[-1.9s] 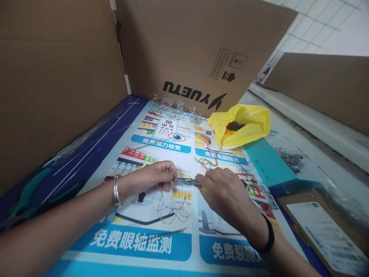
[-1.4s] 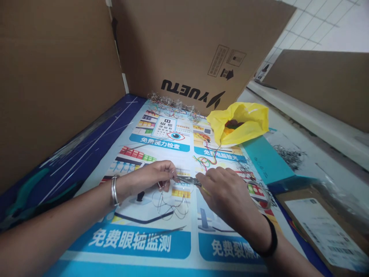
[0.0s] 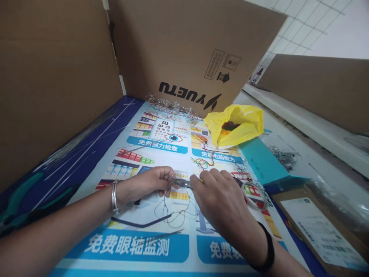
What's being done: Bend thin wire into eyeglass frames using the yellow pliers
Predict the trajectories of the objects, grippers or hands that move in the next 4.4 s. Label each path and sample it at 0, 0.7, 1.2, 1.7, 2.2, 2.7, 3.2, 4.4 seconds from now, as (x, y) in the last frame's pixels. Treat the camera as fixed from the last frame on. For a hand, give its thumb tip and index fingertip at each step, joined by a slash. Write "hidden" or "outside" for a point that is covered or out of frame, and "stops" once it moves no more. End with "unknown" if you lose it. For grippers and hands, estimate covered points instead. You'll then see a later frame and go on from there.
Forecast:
yellow-handled pliers: (188, 184) (191, 176) (191, 177) (192, 174) (193, 173) (190, 176) (189, 176) (191, 173)
thin looped wire frame: (172, 203) (177, 199) (177, 200) (178, 197) (179, 193) (176, 196) (176, 195) (177, 192)
left hand: (175, 187)/(175, 185) (176, 185)/(176, 182) (179, 190)/(175, 186) (176, 184)/(173, 183) (174, 179)/(174, 180) (176, 172)/(173, 176) stops
right hand: (200, 186)/(196, 187) (188, 185)/(189, 180) (187, 185)/(186, 182) (186, 182)/(185, 179) (189, 181)/(188, 179) (187, 183)/(187, 182) (186, 183)/(186, 183) (193, 178)/(190, 184)

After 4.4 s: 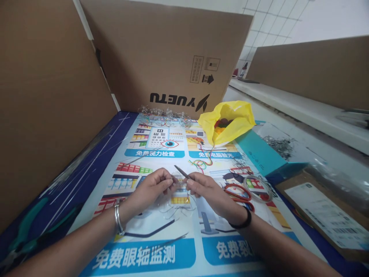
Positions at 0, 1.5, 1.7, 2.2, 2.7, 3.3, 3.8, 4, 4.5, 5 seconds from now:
yellow-handled pliers: (187, 176) (191, 177) (191, 177) (191, 179) (192, 182) (191, 181) (190, 185) (189, 186) (189, 189) (190, 186)
thin looped wire frame: (176, 197) (171, 190) (171, 190) (171, 192) (170, 194) (169, 193) (168, 197) (166, 200) (164, 202) (166, 193)
left hand: (174, 180)/(170, 184) (166, 171)/(167, 176) (167, 172)/(166, 175) (168, 173)/(166, 178) (168, 176)/(167, 180) (169, 175)/(168, 180) (168, 178)/(170, 182) (168, 181)/(169, 184) (168, 183)/(171, 186) (171, 176)/(168, 174)
right hand: (189, 180)/(188, 187) (196, 182)/(191, 173) (198, 180)/(192, 174) (201, 179)/(193, 175) (196, 186)/(197, 183) (195, 186)/(199, 184) (195, 187)/(196, 184) (195, 189)/(196, 187) (193, 192)/(197, 191) (192, 189)/(194, 187)

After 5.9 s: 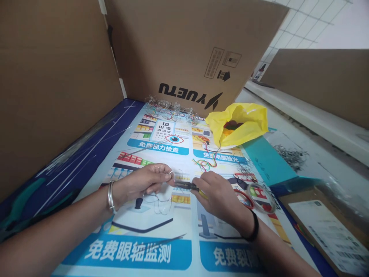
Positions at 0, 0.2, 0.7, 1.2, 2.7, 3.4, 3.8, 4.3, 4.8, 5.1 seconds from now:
yellow-handled pliers: (191, 185) (191, 190) (188, 196) (188, 195) (190, 186) (196, 177) (193, 182) stops
thin looped wire frame: (164, 193) (163, 198) (160, 205) (162, 202) (166, 192) (167, 186) stops
left hand: (173, 176)/(171, 180) (172, 182)/(171, 183) (171, 189)/(173, 190) (171, 187)/(173, 187) (173, 177)/(173, 180) (171, 172)/(171, 172) (172, 174)/(171, 174) (172, 174)/(173, 174) stops
right hand: (194, 191)/(196, 188) (196, 191)/(196, 188) (193, 193)/(196, 195) (193, 196)/(195, 195) (195, 190)/(196, 189) (196, 182)/(195, 178) (194, 186)/(193, 182) (192, 186)/(193, 186) stops

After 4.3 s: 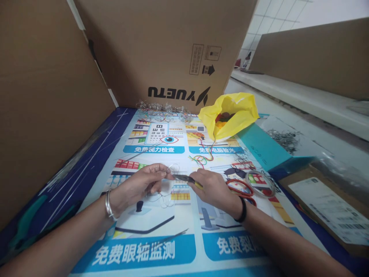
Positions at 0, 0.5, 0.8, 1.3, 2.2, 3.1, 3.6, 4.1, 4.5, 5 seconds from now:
yellow-handled pliers: (190, 179) (190, 180) (192, 179) (196, 179) (197, 175) (195, 171) (190, 177) (187, 184) (192, 177) (191, 178)
thin looped wire frame: (164, 187) (166, 188) (166, 187) (175, 183) stops
left hand: (167, 173)/(169, 173) (168, 173)/(170, 175) (169, 173)/(170, 172) (165, 170)/(165, 165) (170, 189)/(176, 173) (145, 175)/(147, 182) (162, 178)/(161, 180) (175, 186)/(174, 188) (168, 173)/(175, 183) (173, 178)/(174, 195)
right hand: (190, 183)/(192, 182) (190, 183)/(193, 183) (192, 182)/(194, 182) (199, 183)/(201, 181) (204, 177)/(203, 177) (198, 175)/(195, 168) (193, 182)/(190, 174) (186, 190)/(183, 183) (192, 183)/(189, 176) (188, 186)/(187, 184)

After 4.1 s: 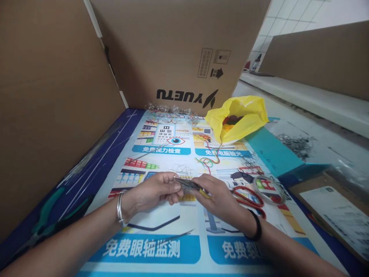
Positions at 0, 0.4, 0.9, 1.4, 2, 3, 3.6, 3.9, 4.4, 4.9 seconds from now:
yellow-handled pliers: (194, 185) (199, 179) (197, 180) (195, 187) (210, 173) (206, 175) (206, 176) (206, 175) (201, 179) (200, 181)
thin looped wire frame: (184, 173) (184, 173) (184, 173) (184, 173) (184, 173) (184, 173) (186, 186) (185, 191) (188, 194) (187, 198)
left hand: (182, 187)/(181, 188) (176, 174)/(182, 184) (180, 178)/(181, 195) (184, 187)/(180, 204) (169, 167)/(167, 168) (177, 169)/(177, 159) (183, 173)/(178, 176) (182, 174)/(176, 178) (188, 176)/(180, 175) (187, 178)/(182, 178)
right hand: (193, 191)/(189, 184) (198, 185)/(196, 178) (195, 187)/(193, 185) (191, 193)/(191, 195) (207, 178)/(204, 177) (205, 180)/(205, 179) (205, 180)/(204, 176) (206, 180)/(204, 174) (203, 183)/(202, 180) (204, 185)/(201, 182)

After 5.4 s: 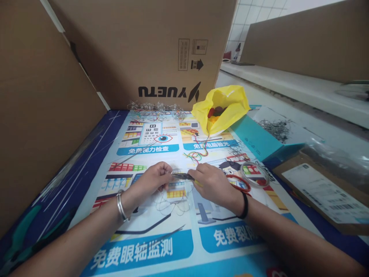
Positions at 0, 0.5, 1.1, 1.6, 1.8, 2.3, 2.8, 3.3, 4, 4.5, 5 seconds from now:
left hand: (175, 177)/(172, 174) (179, 177)/(173, 179) (176, 178)/(171, 185) (176, 175)/(170, 183) (176, 175)/(170, 184) (177, 178)/(171, 185) (176, 180)/(172, 186) (174, 183)/(172, 186) (176, 178)/(169, 184) (173, 176)/(170, 182) (174, 176)/(169, 181)
right hand: (196, 179)/(191, 176) (193, 178)/(190, 176) (194, 177)/(191, 173) (201, 177)/(198, 176) (198, 178)/(194, 176) (197, 178)/(193, 175) (198, 178)/(194, 175) (198, 179)/(197, 181) stops

